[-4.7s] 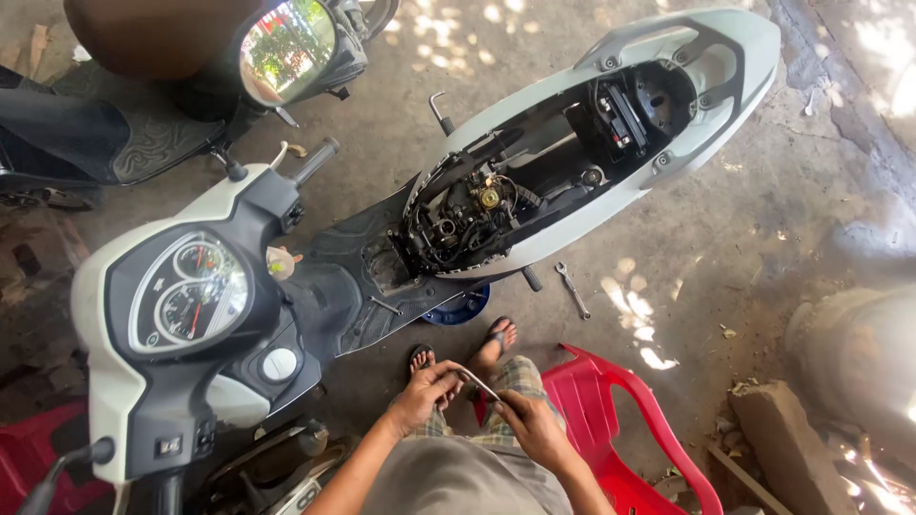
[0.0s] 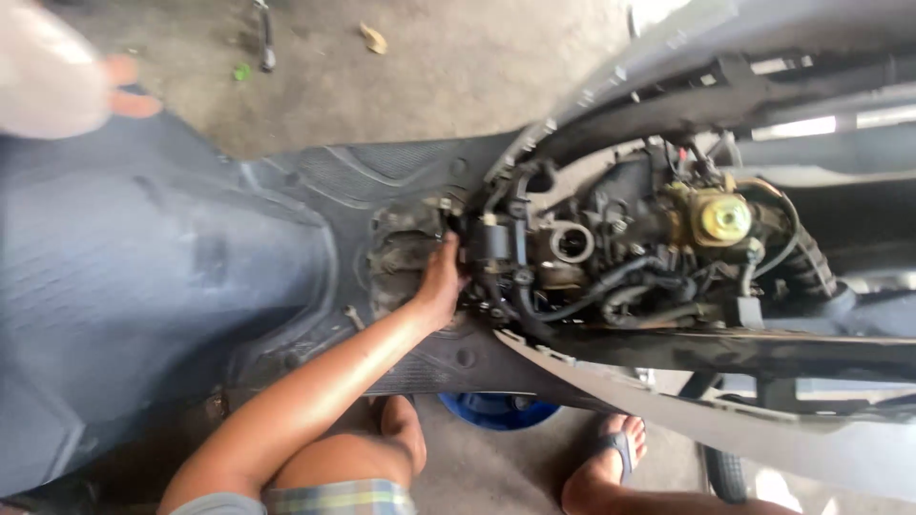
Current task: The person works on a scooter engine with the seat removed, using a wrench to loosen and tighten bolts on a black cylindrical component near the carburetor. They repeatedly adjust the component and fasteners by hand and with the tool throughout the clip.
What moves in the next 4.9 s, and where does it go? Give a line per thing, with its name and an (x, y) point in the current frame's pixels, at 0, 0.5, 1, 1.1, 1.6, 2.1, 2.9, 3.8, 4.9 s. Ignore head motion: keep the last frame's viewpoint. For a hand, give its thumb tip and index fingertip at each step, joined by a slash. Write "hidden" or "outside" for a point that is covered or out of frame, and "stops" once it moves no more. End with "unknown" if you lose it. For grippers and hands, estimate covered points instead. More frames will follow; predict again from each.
L-shaped socket wrench: hidden hidden hidden (512, 443) (496, 440) (658, 255) hidden hidden (321, 242)
small combination wrench: (355, 319) (355, 319) (355, 319) (355, 319) (355, 319) (355, 319) (355, 319) hidden (370, 377)
left hand: (450, 235)/(463, 239) (461, 230)/(477, 222) (481, 257)/(485, 243) (482, 258)/(486, 231) (485, 263)/(485, 212) (473, 269)/(485, 211) (475, 247)/(471, 224) (501, 241)/(506, 226) (371, 342)/(370, 317)

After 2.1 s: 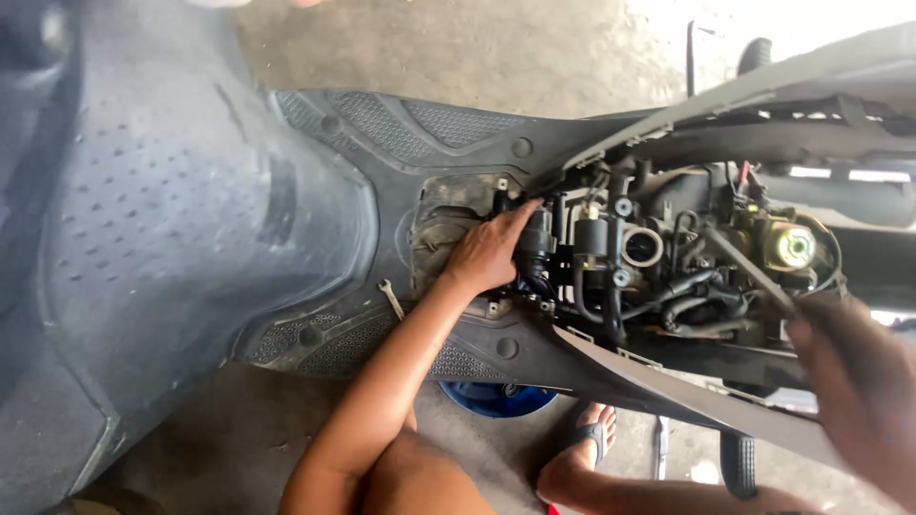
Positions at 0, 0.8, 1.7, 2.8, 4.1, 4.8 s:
L-shaped socket wrench: (747, 266) hidden hidden (385, 201) hidden hidden
large combination wrench: (663, 448) (663, 448) (663, 448) (663, 448) (647, 472) (642, 424)
small combination wrench: (395, 302) (395, 302) hidden (401, 358) hidden hidden
left hand: (507, 254)/(534, 196) (523, 232)/(522, 207) (548, 229)/(551, 215) (400, 320)/(403, 293) unknown
right hand: (794, 333)/(785, 314) (642, 221)/(646, 214) (594, 216)/(600, 211) (402, 273)/(393, 215) outside outside

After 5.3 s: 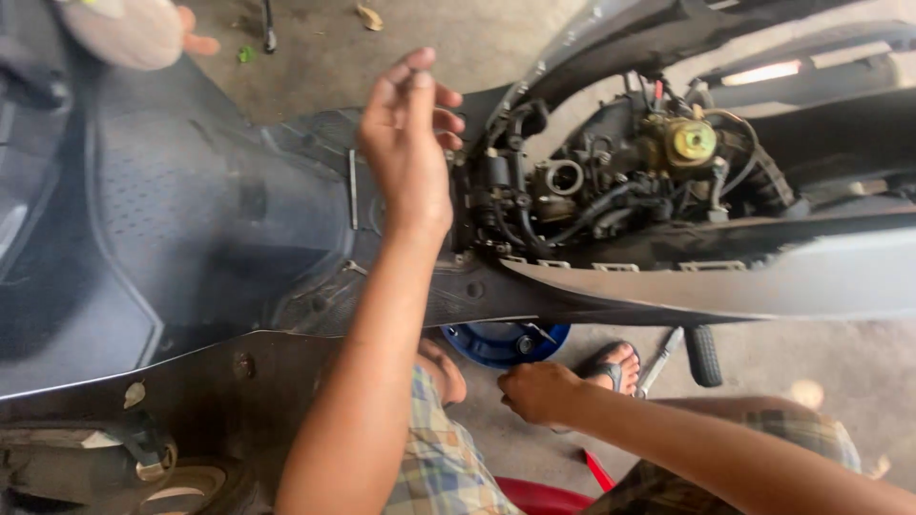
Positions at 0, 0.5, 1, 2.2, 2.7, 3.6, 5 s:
dark metal hand tool: hidden hidden hidden (466, 133) (441, 164) (454, 192) hidden
left hand: (421, 78)/(428, 57) (373, 61)/(382, 40) (399, 65)/(412, 60) (471, 142)/(477, 133) (437, 171)/(449, 189) (458, 210)/(452, 201) (432, 199)/(468, 199)
right hand: (499, 400)/(507, 390) (463, 341)/(470, 332) (481, 360)/(488, 355) (454, 129)/(472, 103) (423, 171)/(435, 158) (453, 159)/(465, 152) (451, 219)/(442, 201)

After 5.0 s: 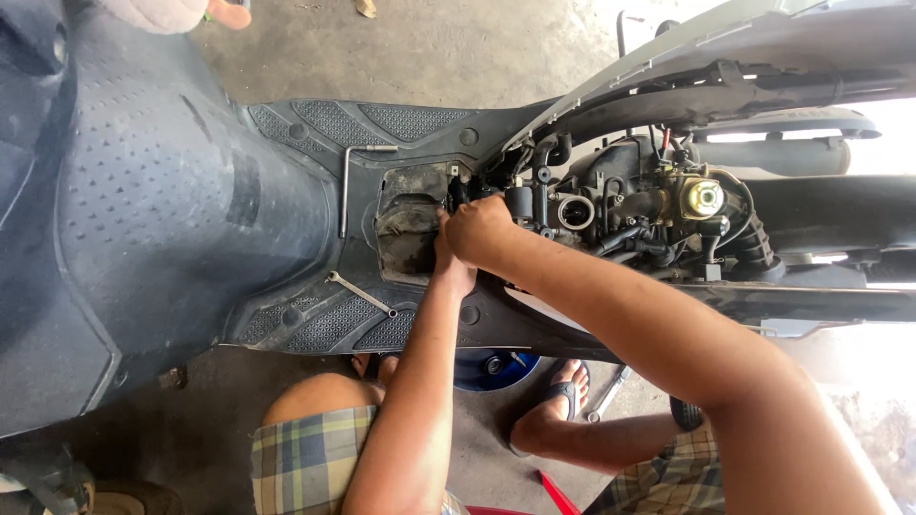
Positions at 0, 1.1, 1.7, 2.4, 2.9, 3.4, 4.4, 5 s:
dark metal hand tool: hidden (463, 212) (461, 201) (462, 202) (465, 187) (472, 188) hidden (464, 208)
left hand: (436, 215)/(472, 217) (461, 214)/(472, 217) (463, 209)/(471, 219) (470, 213)/(472, 220) (466, 212)/(468, 210) (465, 212)/(459, 208) (477, 215)/(470, 225) (463, 218)/(467, 230)
right hand: (463, 243)/(452, 220) (468, 184)/(482, 184) (477, 182)/(484, 185) (460, 203)/(472, 185) (450, 170)/(470, 147) (469, 155)/(491, 152) (457, 223)/(463, 220) (471, 180)/(466, 178)

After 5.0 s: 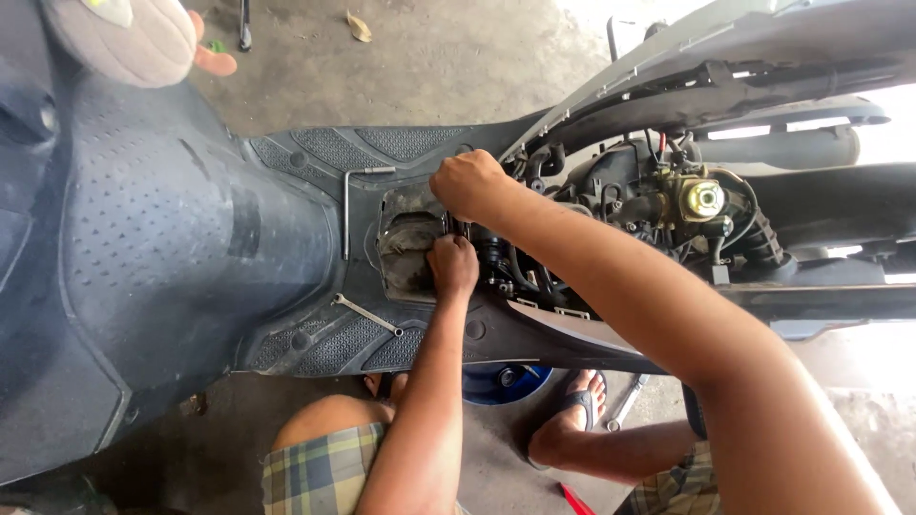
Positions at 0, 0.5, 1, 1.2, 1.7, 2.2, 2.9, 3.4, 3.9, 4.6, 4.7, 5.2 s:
left hand: (459, 235)/(465, 246) (470, 235)/(460, 233) (468, 239)/(465, 245) (460, 235)/(463, 238) (458, 222)/(465, 235) (469, 227)/(458, 231) (467, 252)/(470, 240) (463, 249)/(470, 244) (474, 226)/(476, 242) (465, 229)/(465, 231) (464, 232)/(463, 231) (464, 239)/(464, 241)
right hand: (461, 199)/(457, 197) (443, 260)/(452, 252) (456, 275)/(449, 255) (446, 251)/(451, 248) (473, 299)/(456, 253) (459, 258)/(458, 245) (464, 222)/(458, 216) (469, 203)/(463, 201) (449, 219)/(455, 218) (463, 276)/(460, 255) (463, 278)/(461, 254) (473, 294)/(468, 272)

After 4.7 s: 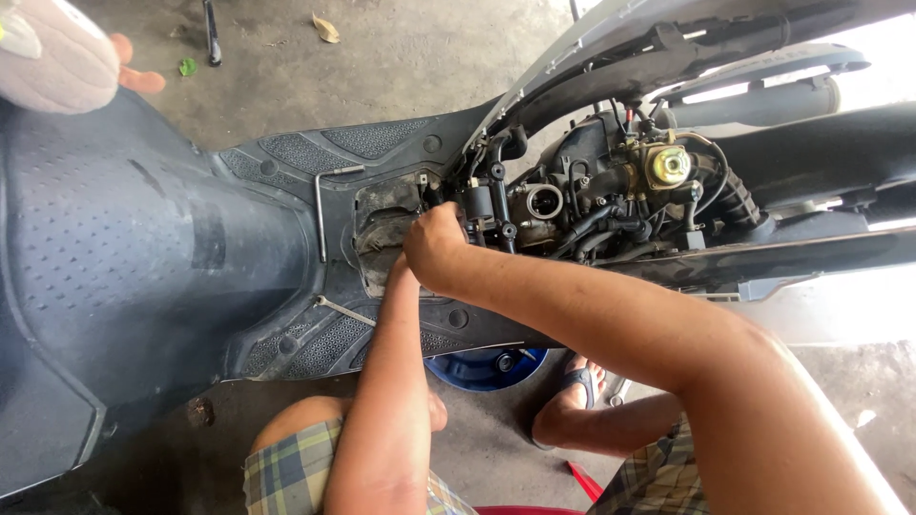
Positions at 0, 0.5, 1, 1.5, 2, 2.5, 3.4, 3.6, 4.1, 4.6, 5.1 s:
dark metal hand tool: hidden hidden hidden hidden hidden hidden (420, 202) (424, 194) (398, 201) hidden hidden
left hand: (442, 224)/(443, 224) (446, 232)/(448, 234) (446, 235)/(452, 228) (451, 235)/(451, 231) (449, 243)/(447, 238) (446, 236)/(445, 234) (431, 243)/(417, 216) (432, 244)/(420, 223) (439, 244)/(439, 214) (443, 257)/(438, 204) (449, 257)/(441, 211)
right hand: (436, 269)/(433, 246) (447, 284)/(442, 263) (428, 264)/(423, 246) (432, 257)/(428, 237) (431, 256)/(429, 239) (430, 266)/(428, 249) (413, 162)/(429, 166) (399, 147)/(415, 142) (525, 141)/(519, 98) (513, 328)/(515, 322) (506, 354)/(511, 347)

